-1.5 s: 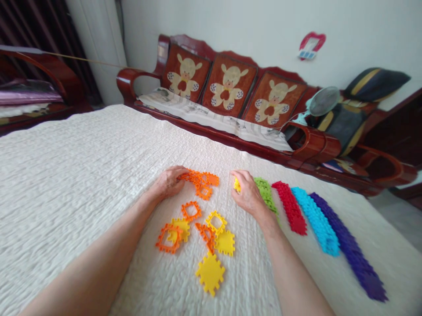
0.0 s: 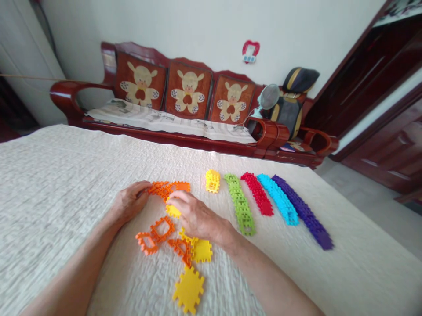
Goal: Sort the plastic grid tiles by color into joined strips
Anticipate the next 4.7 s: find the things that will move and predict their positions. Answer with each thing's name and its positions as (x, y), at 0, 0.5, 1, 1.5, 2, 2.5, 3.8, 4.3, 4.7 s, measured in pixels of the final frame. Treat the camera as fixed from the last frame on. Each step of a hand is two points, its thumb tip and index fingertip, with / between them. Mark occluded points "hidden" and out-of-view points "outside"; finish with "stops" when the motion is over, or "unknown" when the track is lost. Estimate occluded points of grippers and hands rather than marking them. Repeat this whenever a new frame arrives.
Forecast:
solid yellow square tile: (173, 210) (206, 210) (201, 209) (211, 186) (210, 189) (210, 189) hidden hidden hidden
yellow square frame tile: (189, 236) (189, 236) (189, 236) (189, 236) (189, 236) (188, 234) (210, 196) (212, 190) (211, 191)
left hand: (148, 193)/(153, 188) (148, 193)/(154, 188) (148, 193)/(154, 188) (147, 194)/(154, 188) (147, 194)/(155, 189) (161, 198)/(168, 194) stops
right hand: (184, 216)/(166, 209) (209, 205)/(212, 212) (204, 219)/(201, 208) (211, 193)/(209, 182) (196, 206)/(189, 200) (192, 248)/(181, 227) (211, 205)/(206, 192) (214, 197)/(211, 187) (205, 209)/(199, 207)

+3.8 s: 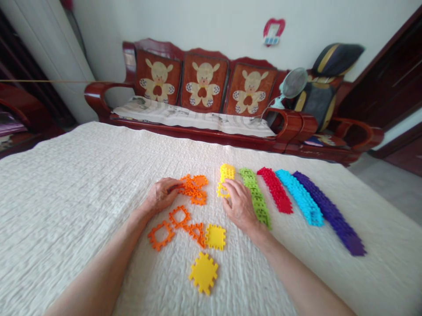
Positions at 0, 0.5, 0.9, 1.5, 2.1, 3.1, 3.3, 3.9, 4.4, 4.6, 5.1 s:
solid yellow square tile: (215, 237) (215, 237) (215, 237) (216, 233) (222, 203) (218, 207) (218, 207) (226, 190) stops
right hand: (226, 198)/(220, 185) (229, 191)/(225, 181) (219, 201)/(214, 199) (217, 246)/(205, 226) (222, 208)/(217, 193) (222, 202)/(220, 195) (232, 191)/(229, 183) (226, 197)/(223, 185) (226, 195)/(223, 182) (218, 212)/(211, 204) (213, 288)/(198, 266)

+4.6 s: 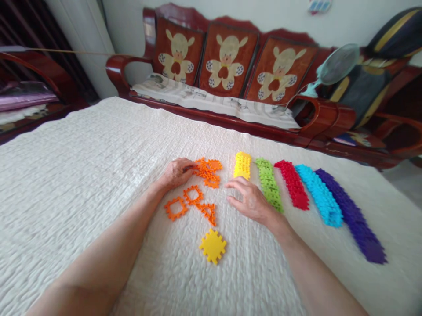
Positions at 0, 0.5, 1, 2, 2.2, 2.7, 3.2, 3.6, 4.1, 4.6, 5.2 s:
solid yellow square tile: (213, 246) (213, 247) (227, 210) (239, 179) stops
solid orange square tile: (215, 165) (215, 165) (215, 165) (215, 165) (215, 165) (205, 166) (212, 175) (220, 195) (224, 190) (224, 199) (226, 202)
orange square frame tile: hidden hidden hidden hidden hidden hidden hidden (216, 189) (213, 190) (212, 199) (214, 198)
orange triangle tile with round hole: hidden hidden hidden hidden hidden hidden (198, 173) (207, 203) (197, 214) stops
left hand: (192, 170)/(198, 168) (192, 170)/(198, 168) (191, 170)/(198, 168) (192, 170)/(198, 165) (191, 170)/(199, 163) (188, 175)/(199, 160) (192, 171)/(201, 170) (191, 170)/(200, 171) (189, 171)/(199, 170) (186, 166)/(192, 161) (187, 167)/(195, 163)
right hand: (230, 196)/(224, 188) (221, 260)/(208, 240) (231, 222)/(225, 202) (233, 187)/(232, 172) (217, 188)/(214, 173) (201, 176)/(203, 157) (205, 181)/(203, 166) (217, 188)/(209, 177) (218, 192)/(213, 180) (218, 200)/(214, 198) (205, 172)/(204, 164)

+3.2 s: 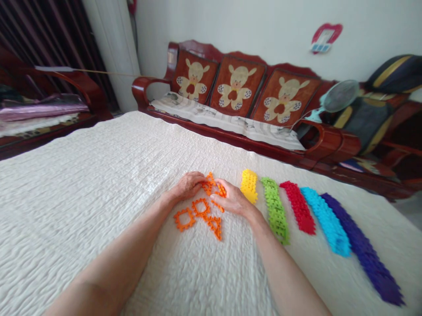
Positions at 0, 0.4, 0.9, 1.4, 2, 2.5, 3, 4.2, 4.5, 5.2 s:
solid orange square tile: (220, 190) (227, 210) (231, 206) (231, 215) (221, 214) stops
orange square frame tile: hidden (224, 204) (220, 205) (219, 213) stops
orange triangle tile with round hole: (212, 188) (221, 216) (211, 225) stops
small bunch of orange triangle tiles: (208, 182) (209, 182) (208, 182) (207, 179) (207, 182) (207, 184) (206, 181) (212, 185) (212, 185) (225, 203)
left hand: (201, 184)/(210, 183) (200, 183)/(208, 185) (199, 184)/(208, 183) (196, 179)/(202, 174) (196, 180)/(204, 177) (197, 180)/(204, 176) (199, 181)/(205, 178) (204, 184)/(209, 185) (203, 185)/(209, 184) (200, 172)/(202, 170)
right hand: (213, 195)/(212, 181) (225, 203)/(218, 191) (226, 207)/(221, 195) (225, 215)/(221, 213) (213, 187)/(212, 178) (219, 194)/(209, 181) (224, 193)/(222, 192) (214, 189)/(209, 180) (213, 189)/(208, 180) (226, 208)/(223, 195)

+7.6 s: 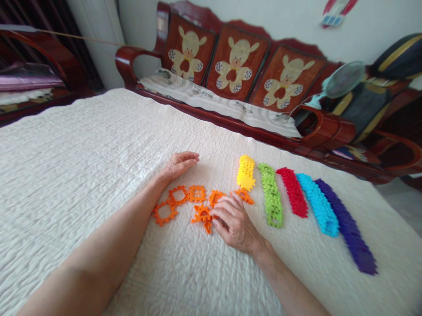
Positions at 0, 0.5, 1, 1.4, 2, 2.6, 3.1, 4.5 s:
orange triangle tile: (206, 222) (206, 222) (206, 222) (205, 217) (214, 224) (238, 220) (244, 212) (244, 195)
orange triangle tile with round hole: (204, 215) (241, 191) (242, 193) (242, 194) (242, 194) (242, 194) (242, 194) hidden
right hand: (217, 219)/(210, 217) (251, 200)/(249, 198) (254, 201)/(251, 200) (215, 229)/(209, 218) (228, 220)/(217, 218) (243, 209)/(243, 204) (239, 222)/(241, 202) (248, 201)/(238, 186)

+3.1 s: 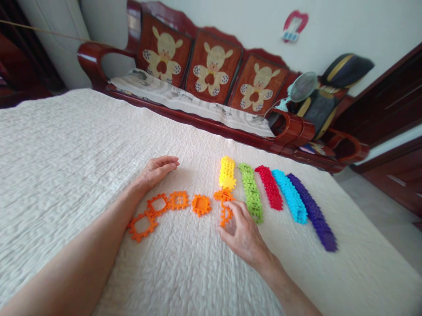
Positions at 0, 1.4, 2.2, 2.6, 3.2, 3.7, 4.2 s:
orange triangle tile: (226, 213) (226, 196) (226, 196) (226, 196) (226, 196) (226, 196) hidden
solid orange square tile: (202, 205) (202, 205) (200, 206) (200, 208) (207, 218) (208, 220) (224, 204)
orange square frame tile: (201, 204) (201, 204) (199, 203) (199, 205) (206, 216) (209, 215) (224, 201)
right hand: (222, 224)/(223, 203) (230, 202)/(220, 188) (205, 218)/(192, 202) (205, 217)/(191, 205) (207, 225)/(197, 207) (212, 220)/(202, 204) (228, 204)/(218, 199)

